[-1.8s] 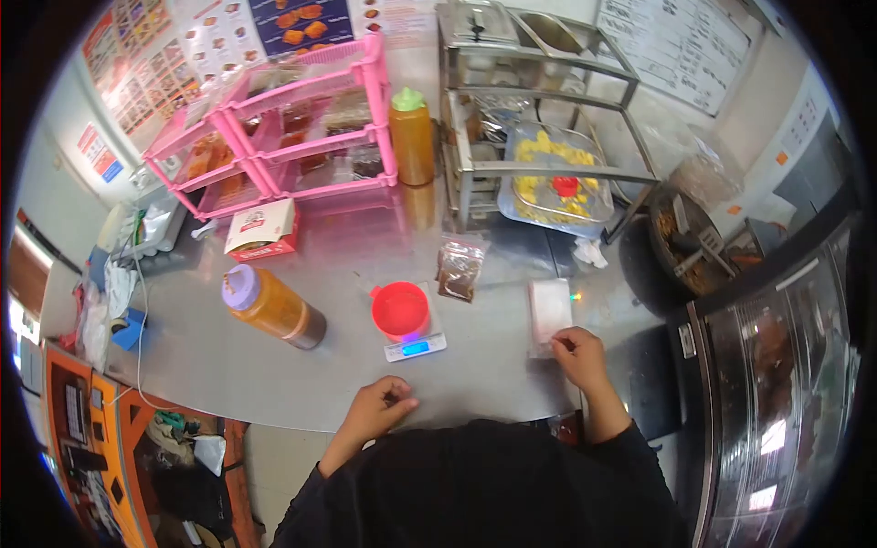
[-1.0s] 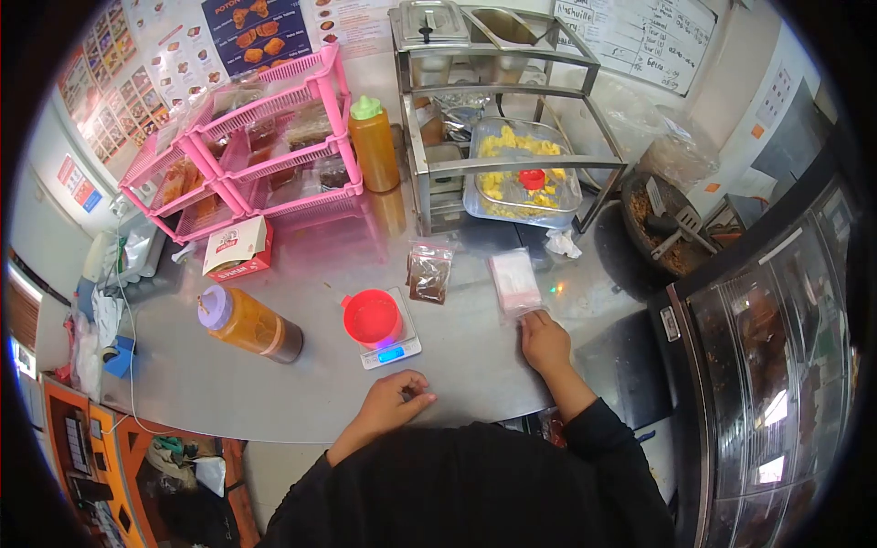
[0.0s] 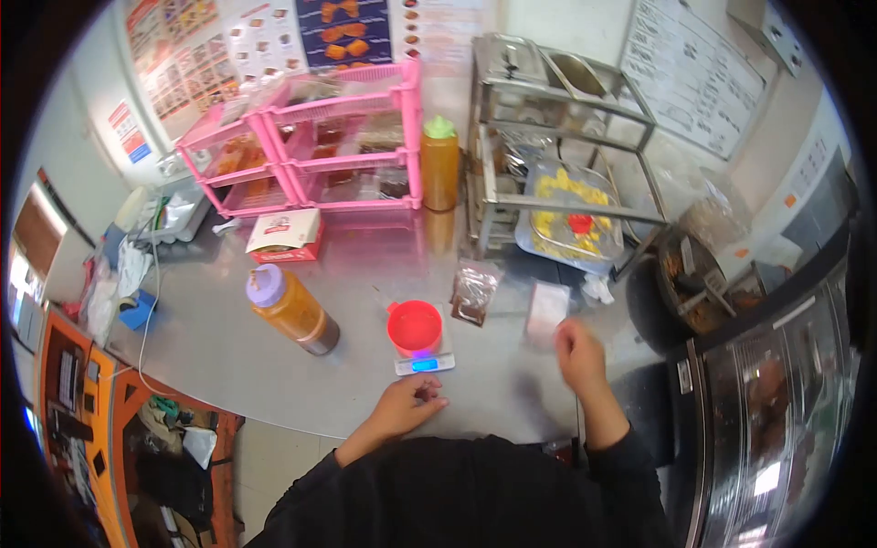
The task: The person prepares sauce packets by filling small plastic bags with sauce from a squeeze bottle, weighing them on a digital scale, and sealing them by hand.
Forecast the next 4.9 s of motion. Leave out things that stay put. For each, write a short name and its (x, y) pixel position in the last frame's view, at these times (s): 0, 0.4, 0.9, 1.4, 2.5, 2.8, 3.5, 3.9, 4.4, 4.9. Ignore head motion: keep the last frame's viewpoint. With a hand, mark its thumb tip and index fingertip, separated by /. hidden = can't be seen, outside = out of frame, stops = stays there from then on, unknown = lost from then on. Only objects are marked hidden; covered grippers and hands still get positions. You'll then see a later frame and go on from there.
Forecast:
sauce squeeze bottle with purple cap: (293, 310) (293, 310) (293, 310) (293, 310) (262, 292) (208, 254) (196, 242) (243, 280) (298, 320) (298, 320)
small clear plastic bag: (545, 326) (439, 421) (398, 421) (323, 410) (188, 357) (192, 346) (192, 351) (193, 341) (245, 363) (332, 379)
left hand: (447, 402)/(440, 389) (438, 428)/(432, 425) (379, 422)/(381, 424) (310, 398)/(310, 400) (197, 378)/(183, 331) (194, 363)/(194, 322) (186, 345)/(204, 311) (184, 338)/(198, 297) (236, 360)/(247, 341) (319, 372)/(324, 374)
right hand: (553, 344)/(554, 335) (437, 414)/(432, 397) (383, 414)/(392, 419) (321, 405)/(315, 397) (267, 318)/(248, 261) (216, 265)/(175, 248) (202, 249)/(169, 243) (265, 296)/(226, 246) (294, 358)/(317, 300) (339, 365)/(334, 368)

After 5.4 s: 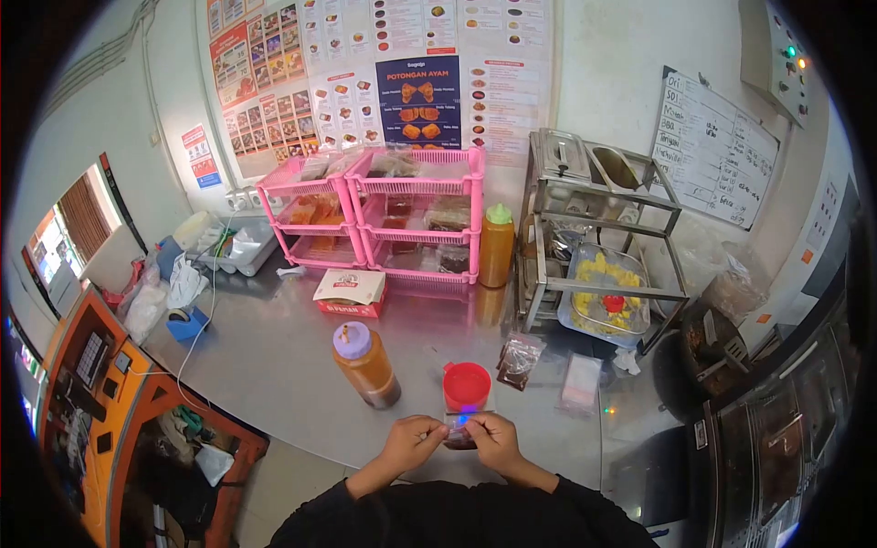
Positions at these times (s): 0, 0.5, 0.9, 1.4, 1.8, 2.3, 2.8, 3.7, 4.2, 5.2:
small clear plastic bag: (459, 432) (477, 436) (470, 405) (468, 369) (500, 362) (519, 365) stops
small clear plastic bag: hidden hidden hidden hidden hidden hidden hidden (579, 393) (486, 442) (381, 447)
left hand: (446, 430)/(443, 431) (475, 437)/(468, 434) (448, 420)/(431, 426) (431, 450)/(417, 456) (435, 450)/(421, 456) (456, 453)/(442, 455) (457, 462)/(445, 463) (490, 464)/(475, 463) (494, 454)/(488, 452) (376, 442)/(375, 445)
right hand: (469, 424)/(463, 426) (483, 432)/(480, 430) (479, 393)/(476, 394) (479, 358)/(487, 336) (510, 360)/(511, 357) (524, 365)/(525, 362) (568, 409)/(570, 404) (582, 401)/(585, 400) (490, 443)/(492, 441) (384, 446)/(383, 439)

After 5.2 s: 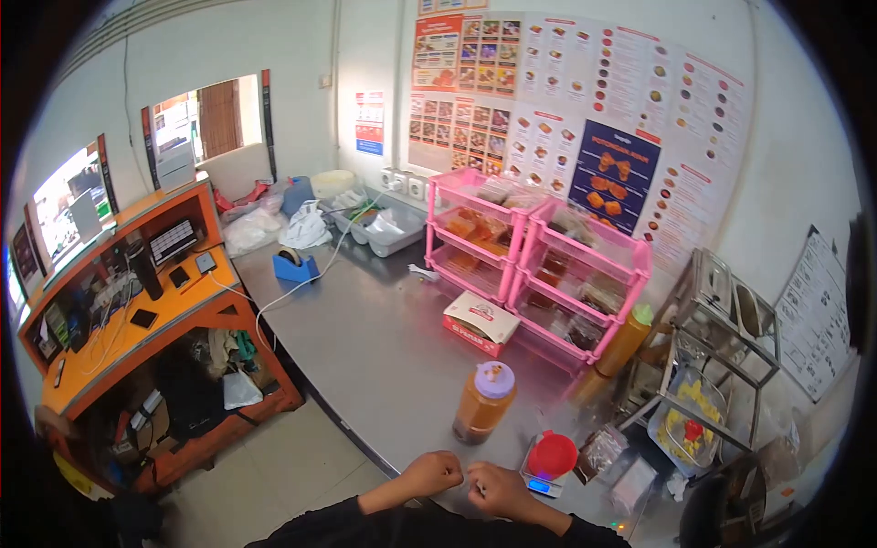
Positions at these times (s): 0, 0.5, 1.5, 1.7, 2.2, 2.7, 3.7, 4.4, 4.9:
sauce squeeze bottle with purple cap: (484, 404) (484, 404) (515, 336) (516, 327) (519, 325) (501, 363) (499, 397) stops
small clear plastic bag: (465, 482) (432, 463) (412, 367) (418, 363) (411, 371) (420, 365) (521, 478) (559, 505) (583, 438)
left hand: (461, 476)/(454, 477) (432, 472)/(452, 455) (420, 393)/(439, 363) (427, 390)/(448, 368) (426, 379)/(453, 369) (420, 370)/(453, 353) (513, 471)/(508, 472) (552, 501)/(537, 502) (520, 487)/(499, 489)
right hand: (473, 484)/(474, 478) (452, 479)/(443, 460) (519, 352)/(501, 318) (516, 343)/(492, 320) (522, 343)/(495, 319) (510, 389)/(517, 336) (536, 473)/(527, 475) (563, 505)/(562, 506) (590, 433)/(584, 434)

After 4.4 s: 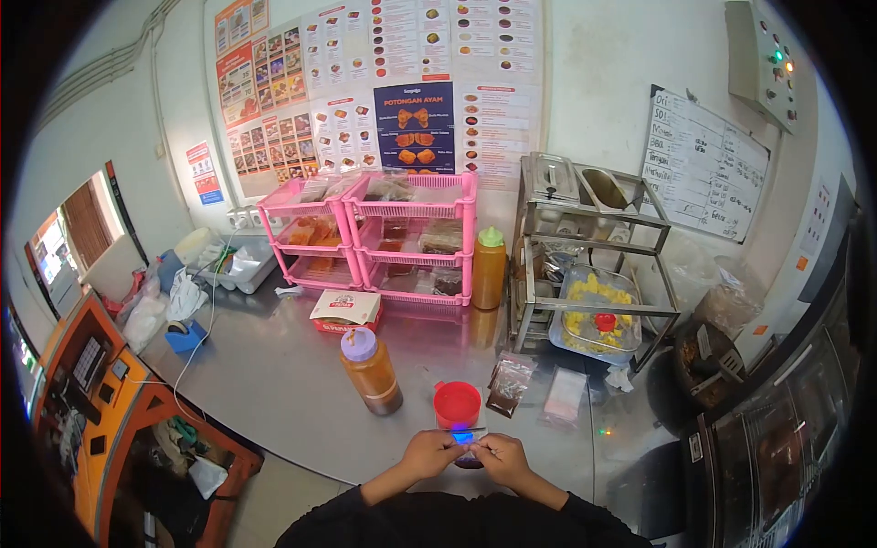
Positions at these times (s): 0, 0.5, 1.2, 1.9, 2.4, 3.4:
small clear plastic bag: (467, 448) (452, 376) (449, 404) (507, 391) stops
left hand: (464, 447)/(453, 453) (426, 445)/(410, 455) (418, 464)/(406, 473) (425, 466)/(413, 473) (442, 466)/(430, 472) (473, 480)/(468, 476)
right hand: (474, 446)/(476, 448) (463, 369)/(460, 372) (457, 408)/(462, 400) (519, 387)/(523, 377) (562, 431)/(562, 424) (481, 479)/(484, 470)

